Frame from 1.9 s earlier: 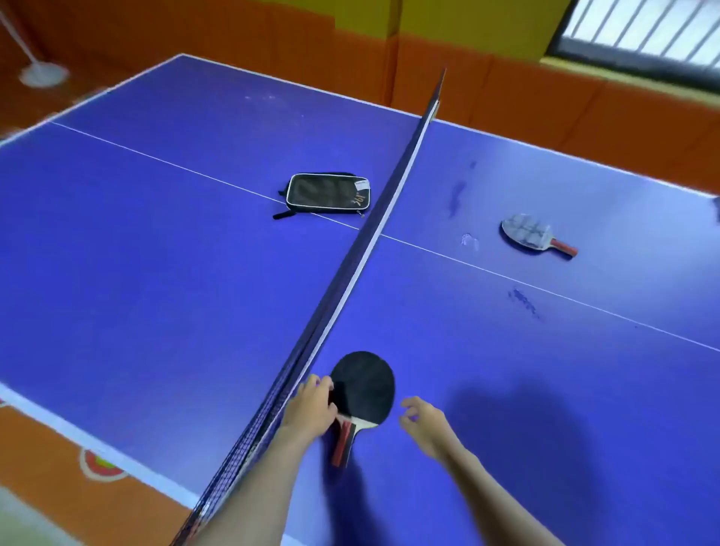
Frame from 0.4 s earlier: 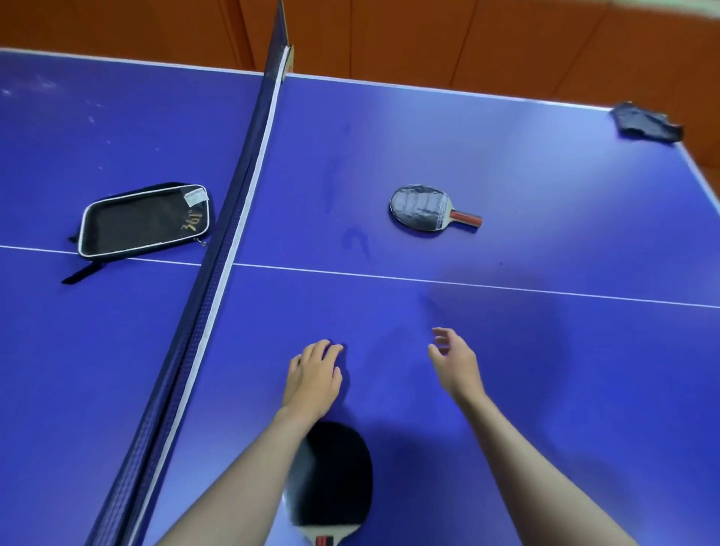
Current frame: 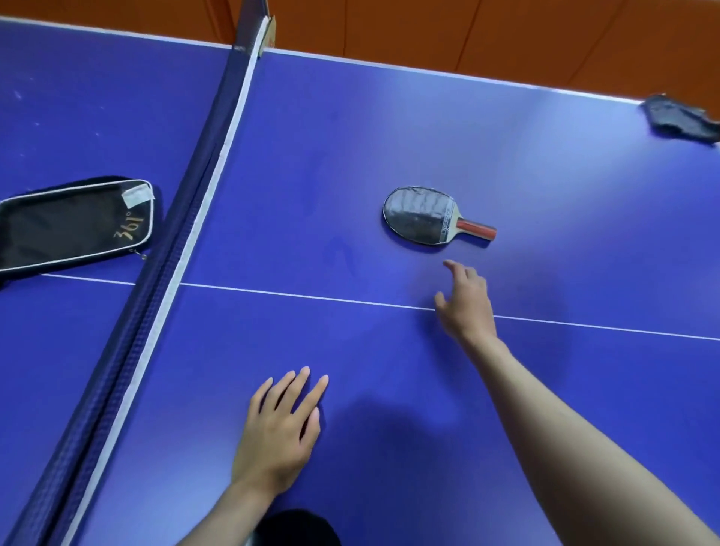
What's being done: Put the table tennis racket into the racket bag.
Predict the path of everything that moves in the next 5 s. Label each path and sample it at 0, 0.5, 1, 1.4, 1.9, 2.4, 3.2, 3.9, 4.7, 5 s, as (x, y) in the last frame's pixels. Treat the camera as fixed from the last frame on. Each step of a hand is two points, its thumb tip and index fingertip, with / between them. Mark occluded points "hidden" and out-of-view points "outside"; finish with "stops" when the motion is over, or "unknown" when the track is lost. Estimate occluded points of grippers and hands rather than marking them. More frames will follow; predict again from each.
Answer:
glossy black table tennis racket with red handle: (429, 218) (428, 220) (420, 264) (353, 397) outside outside (316, 544) stops
black racket bag with white trim: (70, 226) (70, 226) (70, 226) (70, 226) (70, 226) (70, 226) (70, 226) (72, 224) (10, 297) outside
left hand: (309, 410)/(319, 381) (309, 411)/(319, 381) (322, 423)/(317, 386) (292, 435)/(288, 435) outside outside outside outside outside outside
right hand: (442, 295)/(447, 263) (473, 249)/(470, 233) (456, 298)/(460, 306) (390, 486)/(392, 501) outside outside (107, 479)/(124, 449) (160, 419)/(167, 396) (135, 425)/(143, 398) (92, 508)/(72, 483)

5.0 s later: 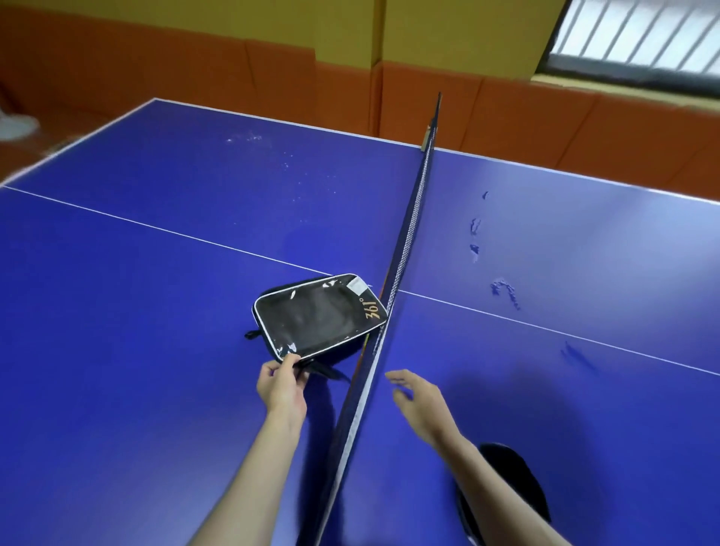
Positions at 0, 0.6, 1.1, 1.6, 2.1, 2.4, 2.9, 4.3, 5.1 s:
black table tennis racket with red handle: (501, 528) (501, 528) (501, 528) (501, 528) (501, 528) (501, 528) (507, 522) (505, 516) (423, 527)
glossy black table tennis racket with red handle: (509, 486) (509, 486) (509, 486) (509, 486) (509, 486) (509, 486) (492, 502) (502, 498) (427, 509)
black racket bag with white trim: (318, 316) (407, 399) (439, 490) (407, 528) (408, 525) (402, 522) (406, 526) (406, 534) outside
left hand: (301, 359)/(285, 370) (320, 418)/(305, 420) (383, 447)/(364, 431) outside/(430, 537) (453, 533)/(432, 529) (439, 544)/(430, 540) (442, 542)/(434, 542) (419, 538)/(408, 541) outside
right hand: (400, 396)/(386, 381) (557, 464)/(528, 447) outside outside outside outside outside (510, 544)/outside outside

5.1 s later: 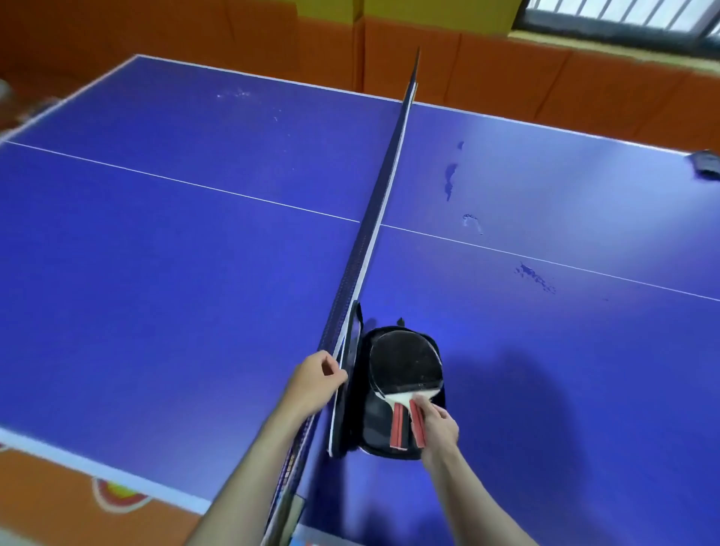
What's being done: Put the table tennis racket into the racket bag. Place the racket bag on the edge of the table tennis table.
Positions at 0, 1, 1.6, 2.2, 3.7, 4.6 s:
black table tennis racket with red handle: (403, 378) (394, 380) (399, 381) (409, 391) outside outside
glossy black table tennis racket with red handle: (406, 371) (397, 376) (402, 377) (413, 387) outside outside
black racket bag with white trim: (388, 393) (396, 388) (400, 389) (408, 400) outside outside
left hand: (341, 375)/(336, 378) (374, 369)/(361, 353) (375, 373)/(368, 372) (381, 377)/(370, 377) outside outside
right hand: (412, 398)/(417, 407) (422, 403)/(425, 401) (431, 393)/(425, 386) (445, 411)/(453, 392) outside outside

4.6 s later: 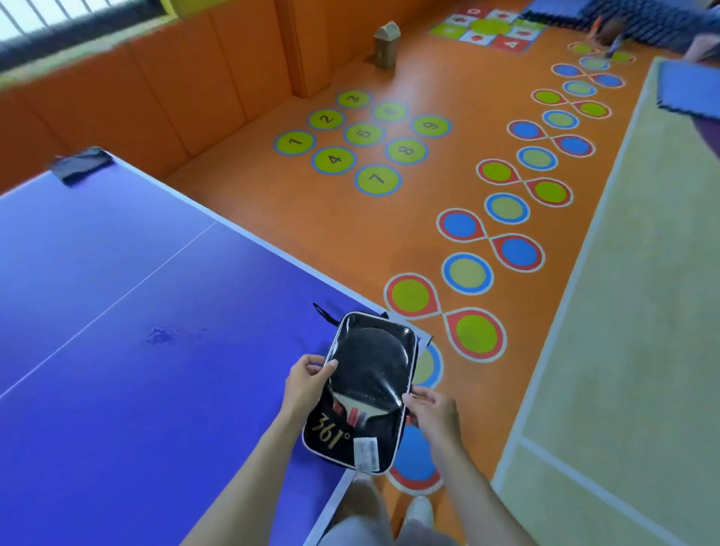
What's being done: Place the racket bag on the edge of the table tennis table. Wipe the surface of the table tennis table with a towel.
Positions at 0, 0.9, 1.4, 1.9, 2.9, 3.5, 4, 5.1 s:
black table tennis racket with red handle: (367, 378) (367, 350) (375, 347) (375, 347) hidden hidden hidden hidden
glossy black table tennis racket with red handle: (370, 375) (370, 347) (378, 344) (378, 344) hidden hidden hidden hidden
black racket bag with white trim: (361, 392) (364, 360) (368, 359) (386, 350) hidden hidden hidden hidden
left hand: (336, 360)/(329, 366) (346, 341)/(344, 337) (343, 343)/(341, 338) (415, 296)/(418, 296) (342, 184)/(340, 183) (274, 133)/(273, 136) (210, 121)/(210, 122) (109, 143)/(112, 147)
right hand: (403, 399)/(407, 394) (395, 390)/(402, 398) (426, 340)/(422, 345) (480, 274)/(471, 277) (363, 161)/(359, 165) (288, 114)/(284, 120) (216, 94)/(215, 101) (117, 124)/(121, 131)

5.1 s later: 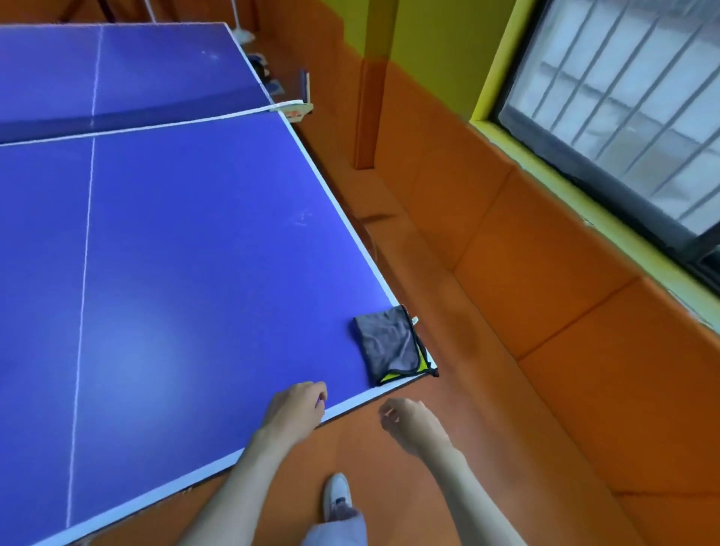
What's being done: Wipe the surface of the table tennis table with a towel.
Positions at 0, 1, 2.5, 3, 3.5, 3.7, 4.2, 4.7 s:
gray towel with black edging: (391, 344) (393, 343) (387, 352) (380, 355) (372, 357) (302, 394) (356, 354) (291, 375)
left hand: (317, 395)/(321, 397) (348, 363)/(351, 364) (281, 348)/(282, 339) unknown
right hand: (387, 419)/(378, 419) (436, 354)/(437, 358) (372, 342)/(376, 314) unknown

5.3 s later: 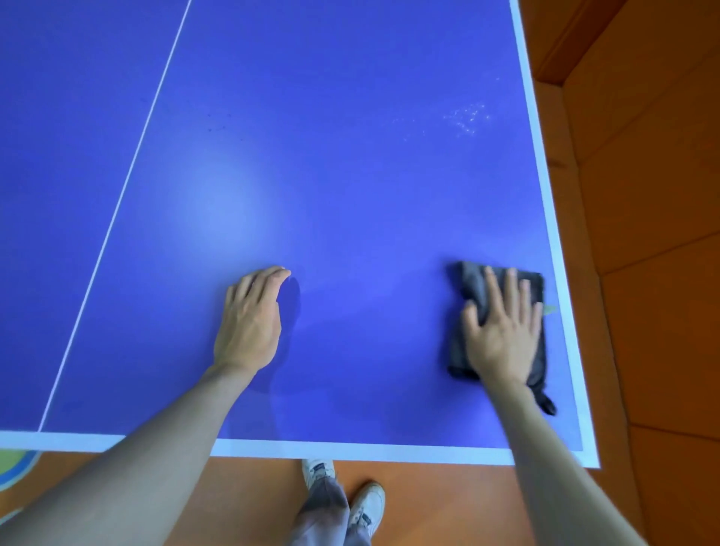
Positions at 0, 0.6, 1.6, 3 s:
gray towel with black edging: (499, 324) (323, 384) (459, 299) (446, 239)
left hand: (256, 314)/(281, 277) (259, 313)/(281, 273) (259, 309)/(277, 271) (295, 181)/(298, 179)
right hand: (473, 308)/(494, 276) (296, 365)/(319, 325) (430, 285)/(456, 251) (419, 225)/(443, 200)

